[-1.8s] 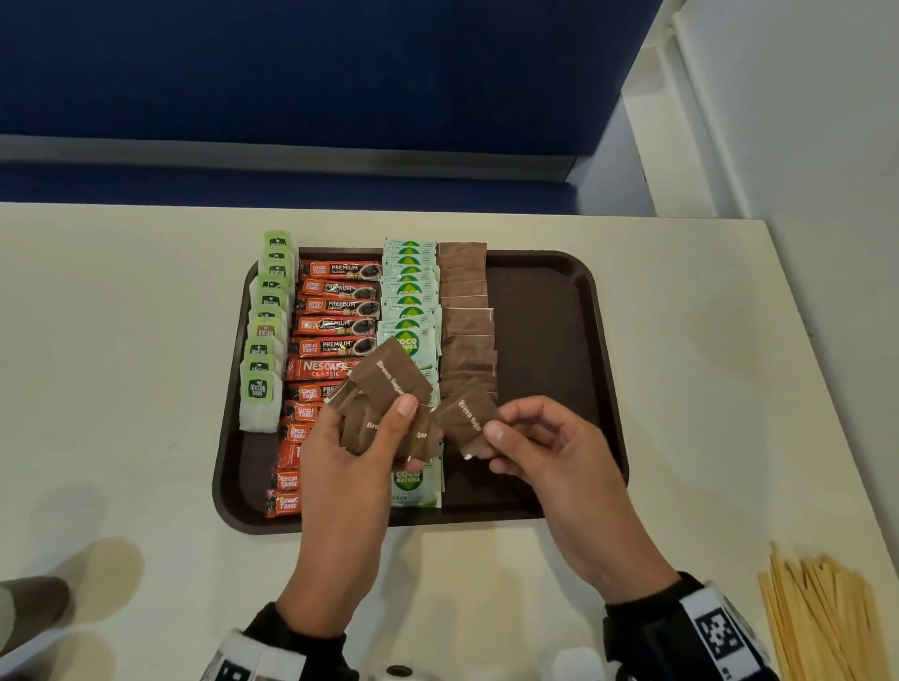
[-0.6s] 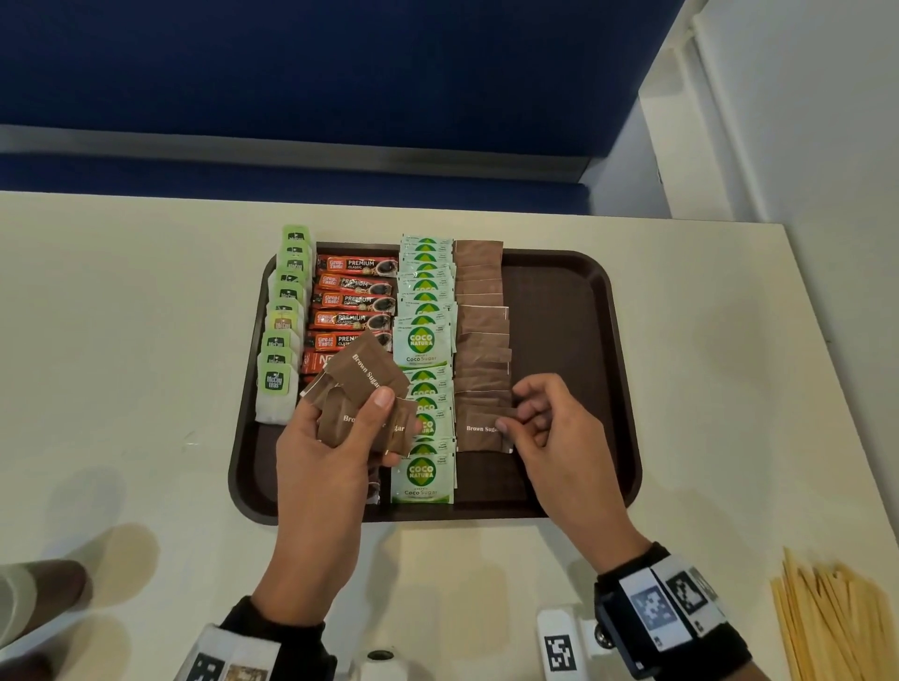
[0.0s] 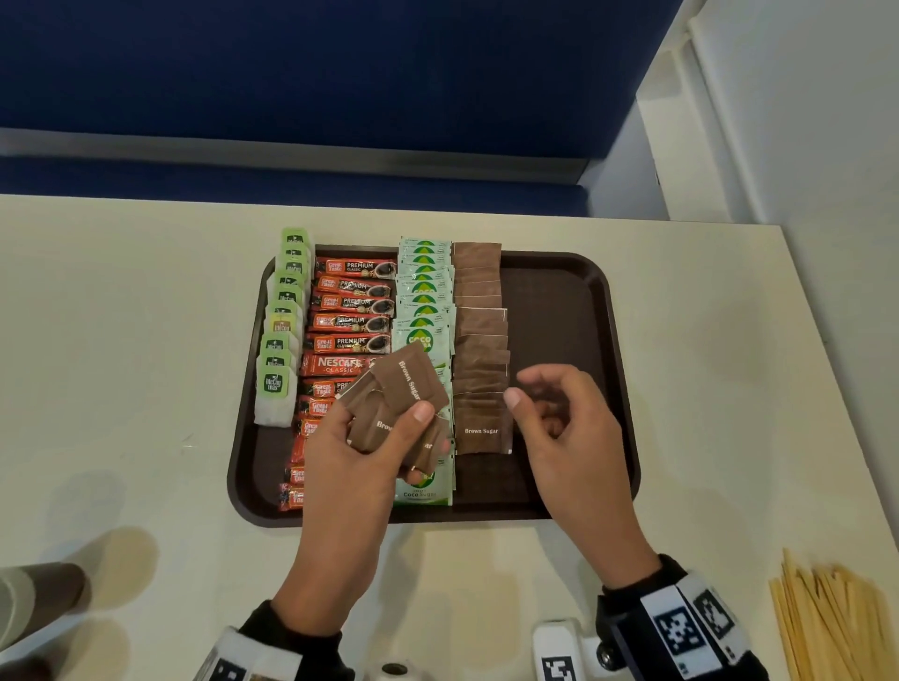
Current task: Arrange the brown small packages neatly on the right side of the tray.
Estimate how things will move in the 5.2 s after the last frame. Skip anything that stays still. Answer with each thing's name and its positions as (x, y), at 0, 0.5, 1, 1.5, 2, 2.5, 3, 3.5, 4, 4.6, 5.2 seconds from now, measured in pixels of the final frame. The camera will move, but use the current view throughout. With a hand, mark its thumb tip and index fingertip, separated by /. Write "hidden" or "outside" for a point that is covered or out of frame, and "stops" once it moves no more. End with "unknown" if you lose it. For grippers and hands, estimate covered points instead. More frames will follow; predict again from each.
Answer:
bunch of brown sugar packets: (395, 413) (417, 427) (406, 413) (415, 415) (376, 407) (377, 409) (390, 419) (413, 422) (397, 420) stops
brown sugar packet: hidden (464, 386) (476, 403) (484, 404) (487, 447) (485, 444) (482, 448) (482, 449) (483, 450) hidden hidden
brown sugar packet: hidden hidden hidden hidden hidden hidden hidden (447, 423) (517, 413) (484, 462) (483, 462)
left hand: (420, 409)/(405, 377) (440, 413)/(430, 384) (431, 401)/(416, 374) (445, 412)/(435, 387) (408, 397)/(390, 376) (405, 404)/(390, 381) (418, 413)/(401, 390) (412, 410)/(427, 389) (412, 422)/(402, 391) stops
right hand: (515, 395)/(523, 381) (481, 402)/(477, 397) (498, 400)/(481, 387) (498, 412)/(513, 374) (492, 453)/(506, 422) (490, 452)/(512, 406) (495, 440)/(522, 405) (466, 435)/(472, 418) (525, 423)/(527, 405) (492, 460)/(485, 439) (488, 461)/(488, 426)

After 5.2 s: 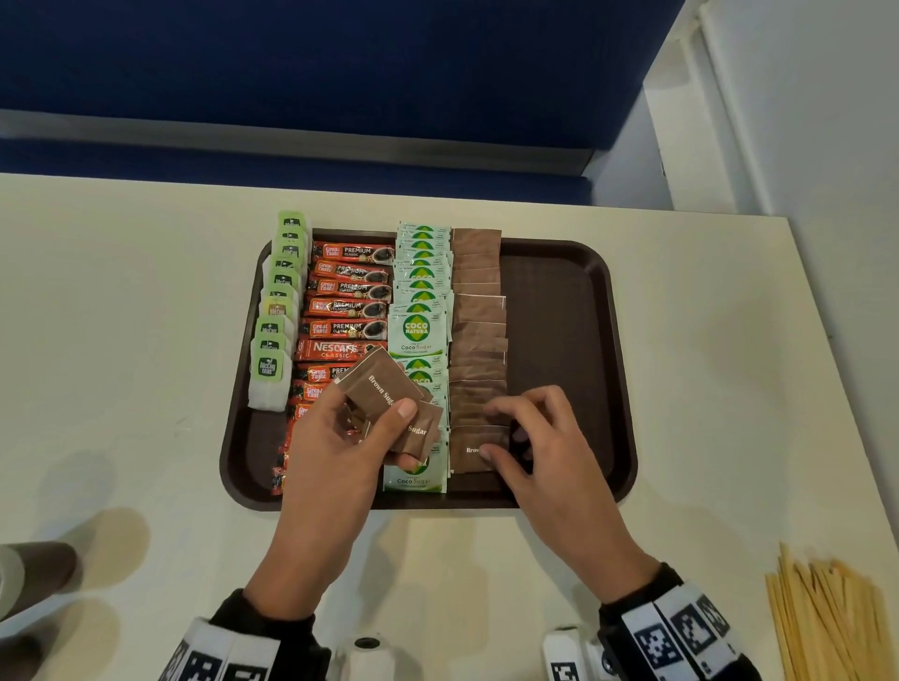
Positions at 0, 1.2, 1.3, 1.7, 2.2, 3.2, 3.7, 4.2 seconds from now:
bunch of brown sugar packets: (388, 403) (415, 388) (417, 390) (419, 405) (437, 408) (437, 423) (415, 416) (411, 415)
brown sugar packet: hidden (484, 450) (480, 463) (480, 467) (477, 468) hidden hidden hidden
brown sugar packet: hidden hidden hidden hidden hidden (498, 423) (482, 471) (479, 470)
left hand: (405, 403)/(397, 375) (427, 397)/(405, 357) (431, 397)/(409, 362) (428, 411)/(419, 381) (444, 413)/(432, 386) (442, 424)/(434, 398) (423, 419)/(416, 404) (418, 420)/(407, 402)
right hand: (483, 449)/(484, 414) (503, 445)/(494, 438) (496, 459)/(485, 453) (496, 467)/(487, 452) (491, 468)/(491, 436) (503, 439)/(506, 416) (490, 483)/(490, 454) (485, 487)/(494, 434)

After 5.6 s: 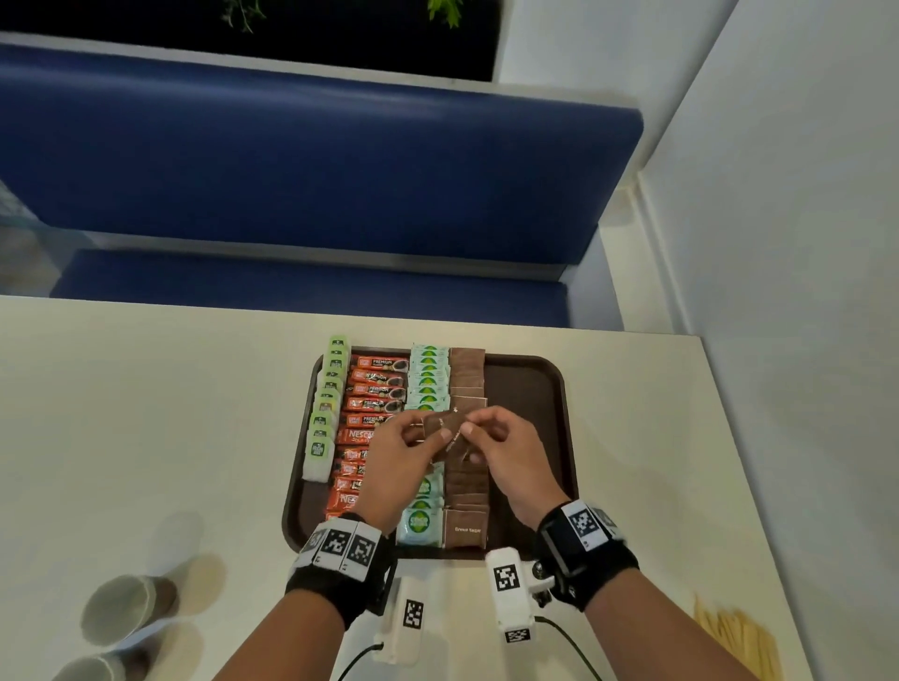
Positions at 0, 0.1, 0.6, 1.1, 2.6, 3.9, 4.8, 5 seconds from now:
bunch of brown sugar packets: (441, 428) (440, 419) (429, 408) (416, 402) hidden hidden hidden hidden
brown sugar packet: (461, 441) (459, 431) (451, 417) (465, 384) (466, 345) hidden hidden hidden
brown sugar packet: hidden hidden hidden hidden (435, 388) (467, 360) stops
left hand: (447, 432)/(446, 418) (447, 424)/(444, 411) (435, 403)/(433, 396) (413, 397)/(418, 388) (423, 380)/(421, 377) (410, 371)/(414, 362) (406, 363)/(409, 355) (405, 359)/(411, 352)
right hand: (468, 426)/(466, 423) (468, 418)/(467, 411) (457, 406)/(453, 396) (475, 384)/(475, 377) (452, 360)/(454, 358) (478, 360)/(482, 358) (475, 365)/(488, 353) (479, 365)/(493, 356)

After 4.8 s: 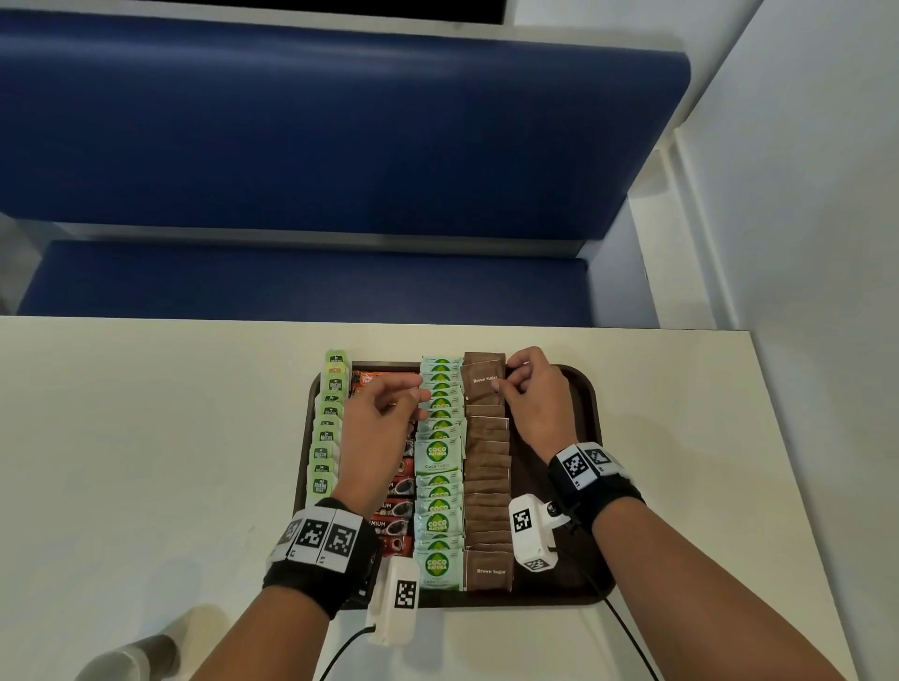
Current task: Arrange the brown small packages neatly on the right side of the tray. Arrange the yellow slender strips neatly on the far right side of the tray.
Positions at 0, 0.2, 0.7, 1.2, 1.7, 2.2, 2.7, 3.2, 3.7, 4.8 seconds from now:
bundle of yellow stir sticks: outside outside outside outside outside outside outside (766, 680) outside outside
left hand: (416, 391)/(419, 381) (415, 387)/(421, 377) (452, 389)/(465, 384) (622, 452)/(638, 449) (759, 658)/(747, 659) outside/(769, 658) (782, 680)/(770, 658) (764, 670)/(752, 641) (760, 675)/(738, 634) (729, 627)/(723, 617)
right hand: (494, 380)/(508, 367) (499, 381)/(514, 370) (543, 436)/(543, 434) (674, 580)/(678, 582) outside outside outside outside outside outside

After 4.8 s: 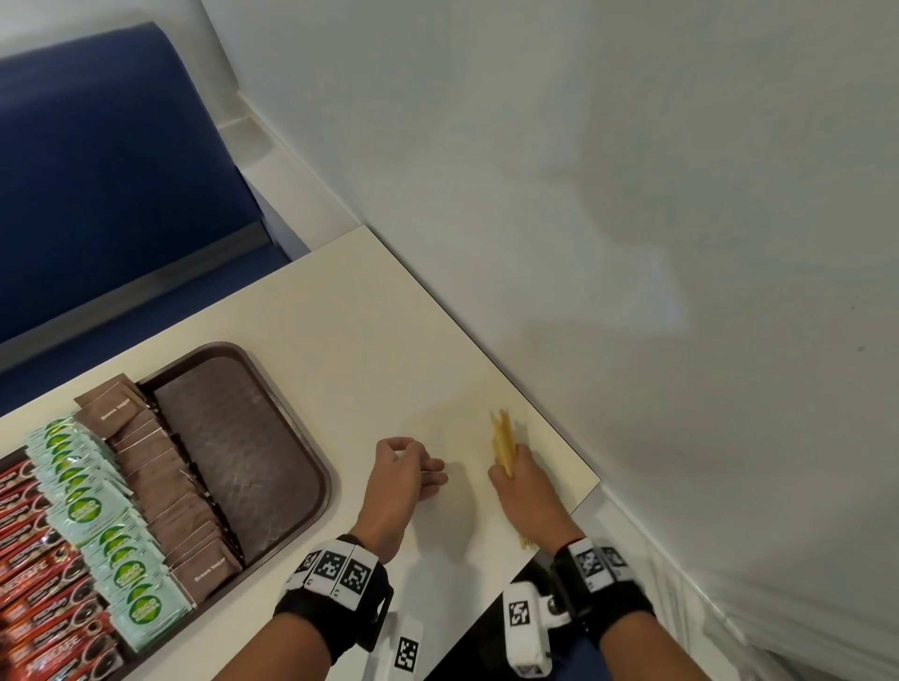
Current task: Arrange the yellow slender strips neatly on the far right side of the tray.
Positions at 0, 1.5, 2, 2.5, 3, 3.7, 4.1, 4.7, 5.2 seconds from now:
bundle of yellow stir sticks: (508, 463) (22, 519) outside outside outside (25, 503) (6, 512) outside outside
left hand: (417, 451)/(419, 447) (101, 447)/(157, 446) outside/(1, 448) outside/(48, 452) outside/(44, 431) (149, 462)/(142, 472) (151, 467)/(136, 483) outside outside
right hand: (494, 466)/(503, 464) (90, 542)/(90, 492) (174, 431)/(141, 476) (135, 436)/(53, 469) (111, 429)/(49, 469) outside/(17, 374) outside/(12, 356) (147, 344)/(109, 390) (84, 422)/(51, 462)

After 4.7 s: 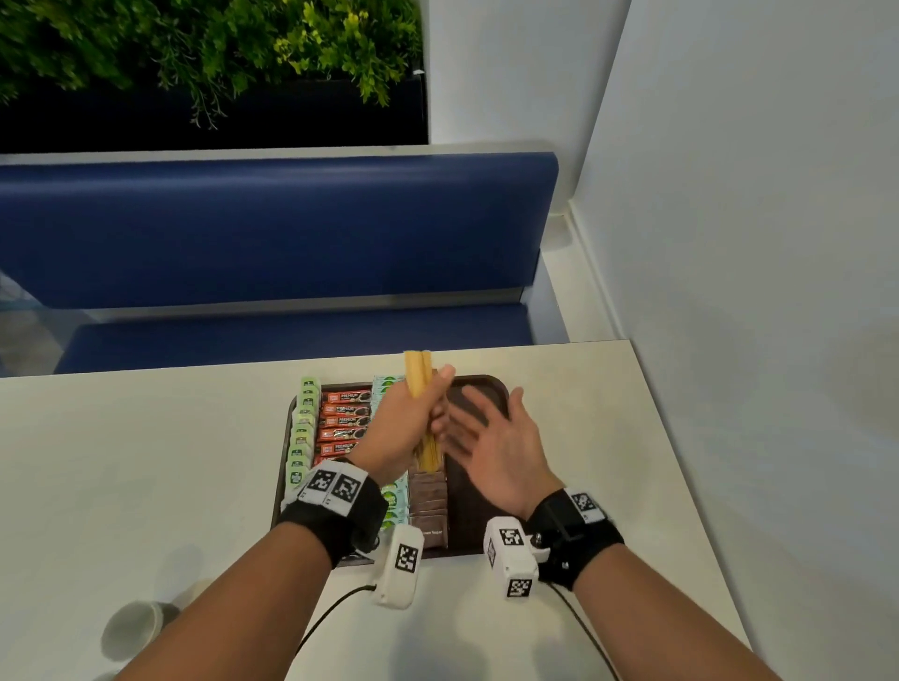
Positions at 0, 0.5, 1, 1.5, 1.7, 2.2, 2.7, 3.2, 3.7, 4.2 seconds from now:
bundle of yellow stir sticks: (424, 410) (450, 412) (434, 437) (441, 447) (445, 452) (477, 477) (464, 481) (462, 487) (467, 494) (467, 494)
left hand: (453, 372)/(448, 403) (478, 372)/(472, 403) (452, 392)/(470, 406) (467, 414)/(474, 439) (474, 426)/(471, 451) (427, 438)/(429, 460) (407, 456)/(413, 473) (403, 459)/(410, 474) (409, 461)/(415, 475) (417, 482)/(417, 487)
right hand: (514, 385)/(465, 394) (459, 411)/(417, 417) (448, 441)/(427, 425) (438, 440)/(415, 438) (440, 448)/(421, 449) (471, 485)/(471, 492) (467, 501)/(482, 490) (472, 506)/(491, 487) (485, 491)/(496, 497) (484, 463)/(478, 437)

